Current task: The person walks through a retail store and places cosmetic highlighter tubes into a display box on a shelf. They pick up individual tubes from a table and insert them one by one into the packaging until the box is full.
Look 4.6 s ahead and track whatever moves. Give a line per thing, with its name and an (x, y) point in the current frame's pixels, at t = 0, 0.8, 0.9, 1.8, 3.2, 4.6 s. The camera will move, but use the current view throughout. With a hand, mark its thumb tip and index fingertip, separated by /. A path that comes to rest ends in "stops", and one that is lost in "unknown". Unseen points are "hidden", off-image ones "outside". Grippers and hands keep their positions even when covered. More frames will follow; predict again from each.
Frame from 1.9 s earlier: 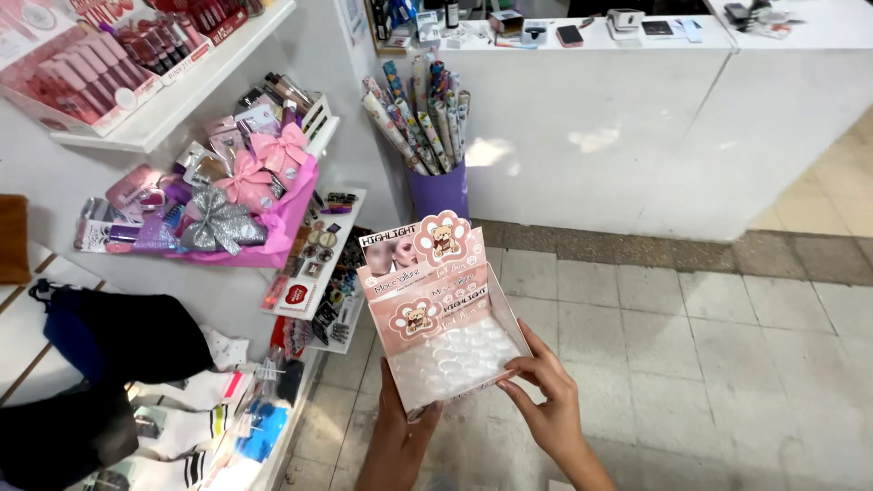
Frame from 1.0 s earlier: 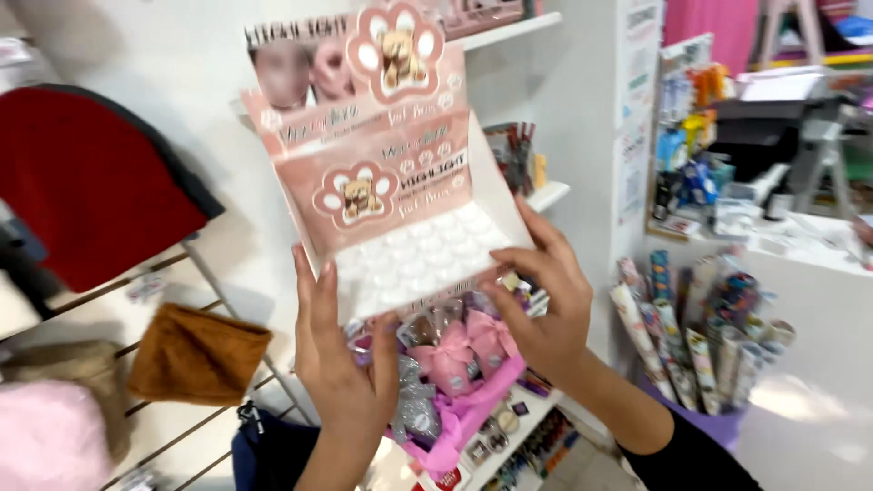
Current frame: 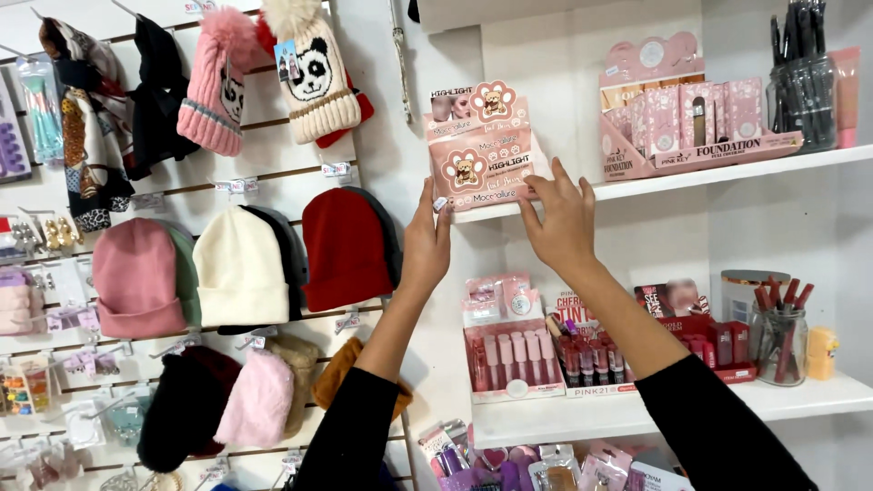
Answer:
pink highlighter display box: (483, 154) (493, 152) (493, 152) (528, 162) (574, 172) hidden
left hand: (447, 206)/(426, 176) (463, 283)/(440, 252) (467, 313)/(446, 276) (559, 243)/(559, 206) (572, 242)/(571, 212) outside
right hand: (523, 202)/(528, 180) (490, 252)/(498, 203) (476, 278)/(476, 235) (568, 213)/(576, 200) (591, 281)/(602, 246) outside

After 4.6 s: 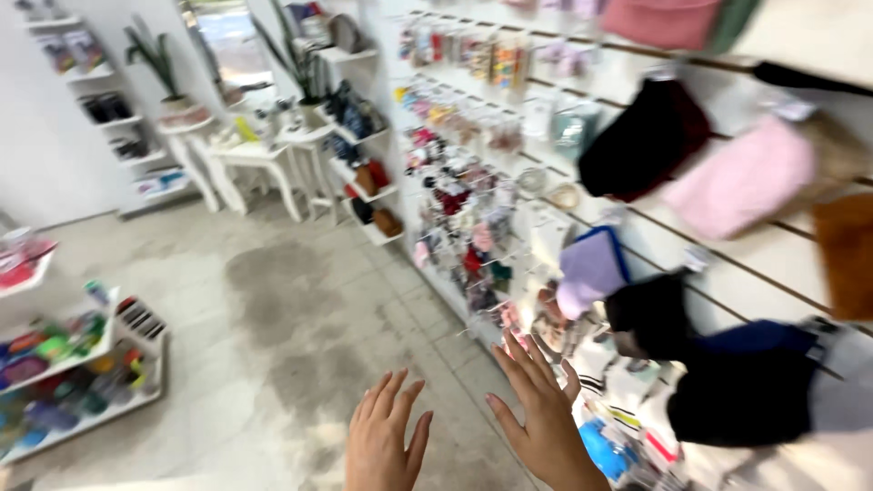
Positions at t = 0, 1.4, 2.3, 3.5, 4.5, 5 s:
white box of purple-capped bottles: hidden (265, 136) (265, 136) (265, 136) (255, 127) (171, 99)
left hand: (427, 416)/(418, 383) (200, 232)/(177, 215) (157, 150)/(144, 136) (195, 115)/(199, 110) (210, 118)/(210, 116) (171, 100)/(167, 93)
right hand: (490, 401)/(497, 348) (211, 217)/(187, 197) (159, 134)/(150, 124) (246, 132)/(252, 129) (256, 132)/(261, 124) (187, 108)/(180, 102)

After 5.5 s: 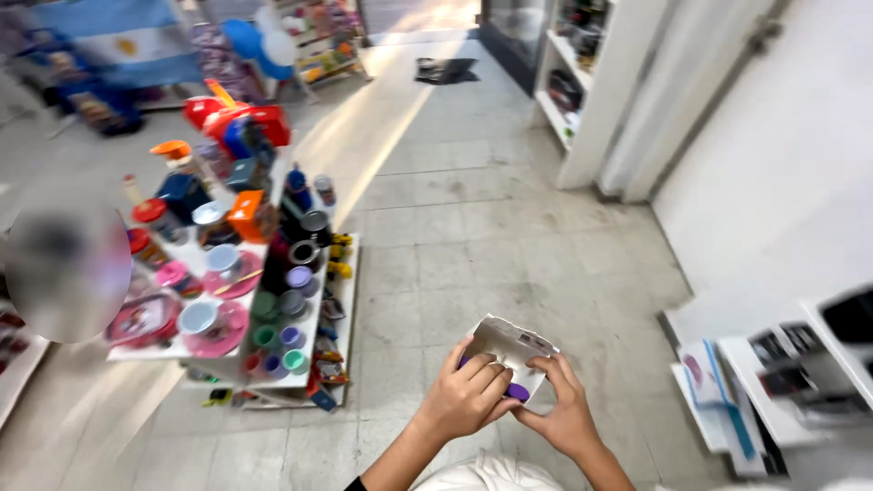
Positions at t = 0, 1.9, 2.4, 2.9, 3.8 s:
white box of purple-capped bottles: (510, 360) (305, 372) outside outside outside
left hand: (518, 403)/(507, 373) (334, 376)/(338, 379) (347, 490)/outside outside outside

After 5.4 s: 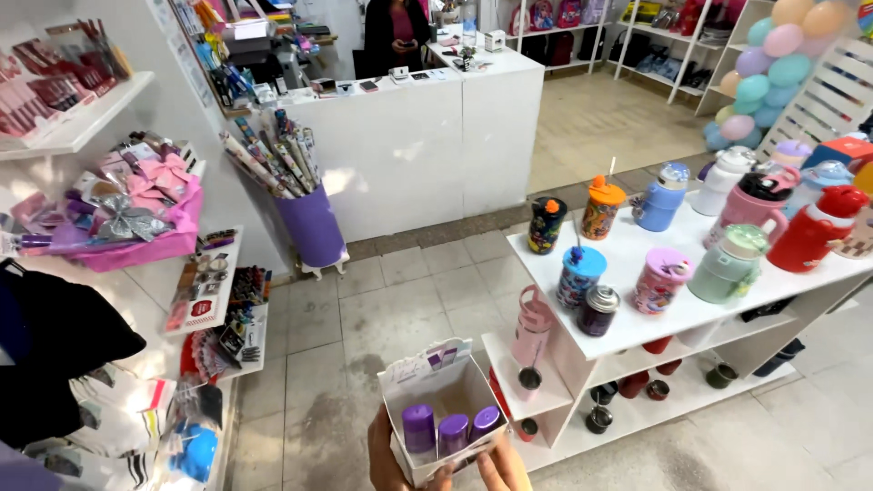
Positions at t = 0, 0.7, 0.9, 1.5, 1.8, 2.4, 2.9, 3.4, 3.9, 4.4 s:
white box of purple-capped bottles: (442, 412) (319, 249) (280, 207) (146, 112) outside outside outside outside outside outside
left hand: (439, 440)/(377, 391) (323, 270)/(277, 249) (294, 234)/(244, 219) (176, 138)/(102, 102) (38, 33)/outside outside outside outside outside outside
right hand: (481, 454)/(482, 423) (356, 291)/(359, 269) (324, 236)/(321, 211) (201, 155)/(187, 131) (88, 54)/(62, 17) outside outside outside outside outside

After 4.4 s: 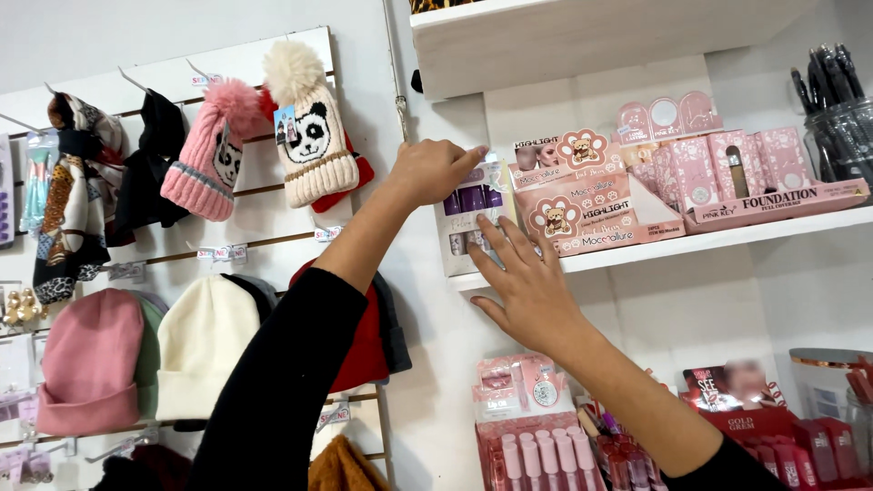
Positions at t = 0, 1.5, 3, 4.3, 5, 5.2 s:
left hand: (482, 150)/(464, 177) outside unknown
right hand: (474, 301)/(471, 246) outside unknown

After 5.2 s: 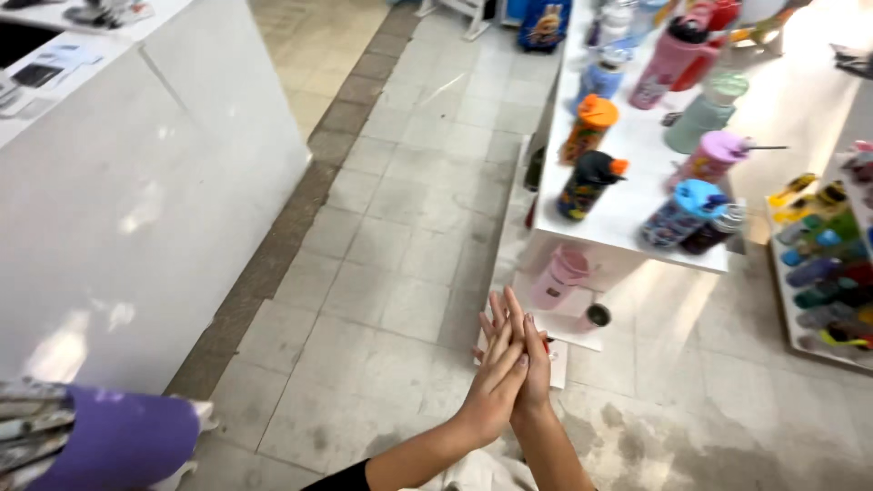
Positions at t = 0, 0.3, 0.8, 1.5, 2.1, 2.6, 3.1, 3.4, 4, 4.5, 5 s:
left hand: (523, 357)/(537, 324) (732, 405)/(709, 346) outside outside outside outside outside outside outside outside outside
right hand: (528, 317)/(508, 289) (696, 384)/(684, 343) outside outside outside outside outside outside outside outside outside

